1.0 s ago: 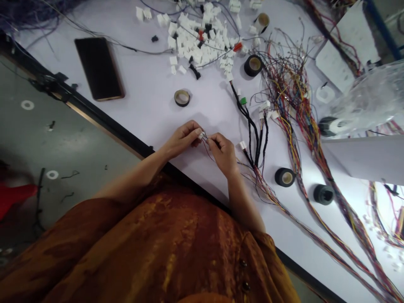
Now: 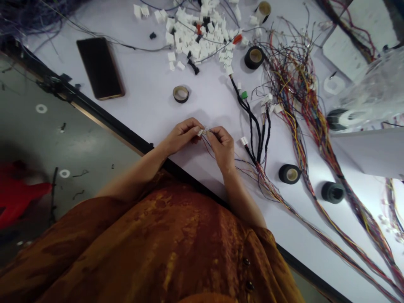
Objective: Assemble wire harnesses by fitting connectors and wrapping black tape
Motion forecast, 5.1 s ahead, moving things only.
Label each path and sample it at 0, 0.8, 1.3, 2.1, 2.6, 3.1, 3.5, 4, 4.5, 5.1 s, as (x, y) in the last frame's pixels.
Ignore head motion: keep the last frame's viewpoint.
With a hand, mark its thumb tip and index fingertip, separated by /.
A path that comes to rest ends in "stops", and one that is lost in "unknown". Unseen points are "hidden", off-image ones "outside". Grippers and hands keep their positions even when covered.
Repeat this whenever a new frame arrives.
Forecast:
white plastic connector: (201, 132) (203, 132) (204, 134) (205, 139) (202, 134) (203, 136) (205, 139) (207, 141) (198, 131) (196, 131)
left hand: (204, 129)/(203, 132) (205, 125)/(205, 131) (208, 129)/(205, 133) (209, 135)/(206, 137) (205, 129)/(204, 132) (206, 133)/(205, 135) (207, 136)/(206, 138) (208, 140)/(207, 140) (202, 131)/(198, 131) (203, 135)/(200, 131)
right hand: (208, 133)/(208, 137) (210, 139)/(211, 145) (210, 142)/(212, 147) (208, 142)/(207, 145) (214, 140)/(213, 148) (210, 142)/(211, 150) (208, 142)/(208, 152) (208, 142)/(208, 150) (199, 142)/(207, 126) (206, 141)/(204, 144)

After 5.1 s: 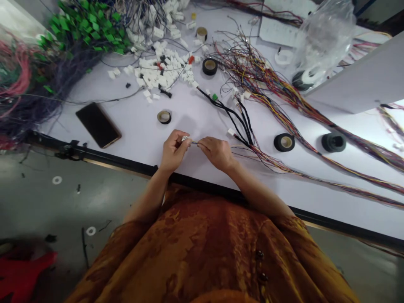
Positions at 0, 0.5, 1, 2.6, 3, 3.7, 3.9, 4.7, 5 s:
black tape roll: (284, 142) (284, 142) (277, 141) hidden hidden hidden (225, 139) (227, 137) (228, 137)
multicolored wire harness with black taped branches: (254, 148) (253, 149) (255, 147) hidden hidden hidden (260, 149) (263, 150) (264, 150)
white plastic connector: (185, 139) (186, 139) (185, 134) hidden hidden hidden hidden (203, 155) (197, 137)
left hand: (191, 139)/(188, 138) (197, 141)/(194, 146) (199, 135)/(197, 139) unknown
right hand: (197, 144)/(197, 147) (197, 147)/(197, 148) (288, 141)/(292, 138) unknown

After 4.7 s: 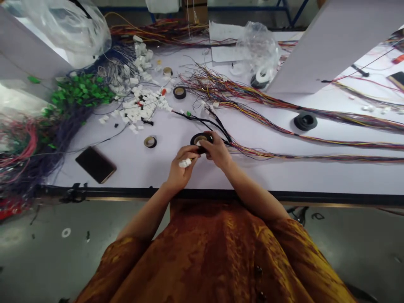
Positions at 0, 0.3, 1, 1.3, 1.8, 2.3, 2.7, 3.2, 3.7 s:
black tape roll: (203, 144) (204, 143) (214, 142) (220, 146) (218, 143) (217, 156) (216, 156) (217, 159) (217, 161)
multicolored wire harness with black taped branches: (234, 146) (235, 146) (247, 150) (248, 151) (252, 151) (237, 145) (228, 142) (223, 142) (217, 149)
white plastic connector: (185, 163) (175, 150) (176, 151) (175, 142) (175, 161) (172, 146) (170, 147) (171, 142) (168, 155)
left hand: (196, 154)/(198, 155) (194, 149)/(195, 151) (194, 150)/(196, 153) (209, 148)/(209, 146) (211, 156)/(212, 156) (212, 151)/(209, 152) (211, 147)/(209, 152) (207, 147)/(207, 149) (208, 150)/(210, 153)

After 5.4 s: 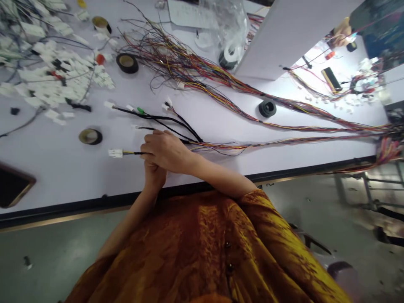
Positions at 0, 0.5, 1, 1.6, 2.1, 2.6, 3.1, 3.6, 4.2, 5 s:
black tape roll: hidden (186, 152) (186, 152) (186, 152) (186, 154) (187, 155) (187, 156) (173, 136) (184, 151) (177, 161)
multicolored wire harness with black taped branches: (203, 144) (201, 141) (200, 138) (180, 135) (189, 148) (180, 154) (175, 154) (190, 146) (199, 142) (203, 147)
white plastic connector: (116, 153) hidden hidden (116, 151) (115, 163) (121, 153) (116, 151) (136, 173) (132, 176) (152, 199)

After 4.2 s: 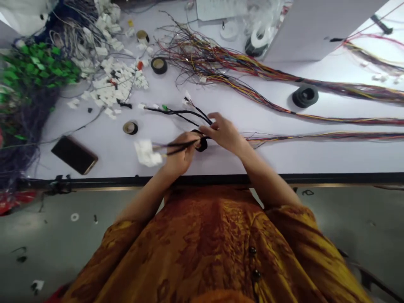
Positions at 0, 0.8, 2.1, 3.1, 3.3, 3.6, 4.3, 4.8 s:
black tape roll: (201, 144) (196, 154) (207, 129) (202, 128) (226, 122) (212, 141) (224, 125) hidden
multicolored wire harness with black taped branches: (213, 133) (218, 139) (220, 140) (219, 136) (222, 130) (226, 133) (220, 136) (222, 138)
white plastic connector: (151, 158) (167, 181) (154, 166) (201, 206) (161, 178) (141, 140) (187, 204) (160, 168)
left hand: (199, 141)/(200, 140) (196, 153)/(202, 151) (212, 142)/(210, 140) (211, 146)/(212, 144) (207, 134)/(205, 135) (215, 127)/(210, 126) (211, 138)/(211, 140) (220, 135)/(216, 135)
right hand: (203, 130)/(203, 124) (187, 141)/(191, 140) (210, 128)/(212, 125) (212, 124)/(211, 119) (231, 121)/(229, 109) (223, 152)/(218, 142) (226, 122)/(219, 110) (224, 142)/(222, 137)

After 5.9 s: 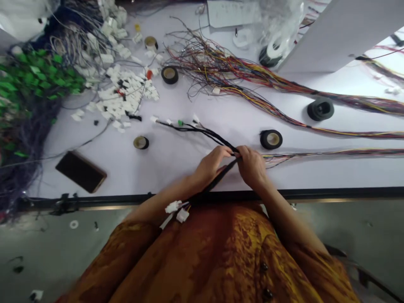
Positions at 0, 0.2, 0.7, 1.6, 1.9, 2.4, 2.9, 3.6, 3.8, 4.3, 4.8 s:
multicolored wire harness with black taped branches: (238, 154) (251, 166) (245, 197) (256, 187) (255, 184) (253, 184) (257, 184) (260, 181) (265, 181) (259, 181) (254, 177)
white plastic connector: (182, 215) (171, 229) (179, 262) hidden hidden hidden hidden hidden hidden hidden hidden
left hand: (232, 167)/(232, 160) (182, 191)/(193, 185) (256, 214)/(248, 211) (270, 190)/(254, 189) (291, 183)/(287, 187) (286, 187)/(284, 189) (289, 185)/(286, 190) (275, 178)/(272, 188) (274, 183)/(266, 190) (258, 185)/(253, 189) (258, 176)/(253, 185)
right hand: (237, 154)/(233, 154) (244, 164)/(240, 167) (241, 195)/(238, 187) (259, 187)/(246, 201) (257, 189)/(243, 192) (254, 187)/(251, 190) (268, 187)/(261, 190) (250, 190)/(249, 193) (284, 182)/(275, 178) (272, 176)/(263, 182) (272, 171)/(262, 175)

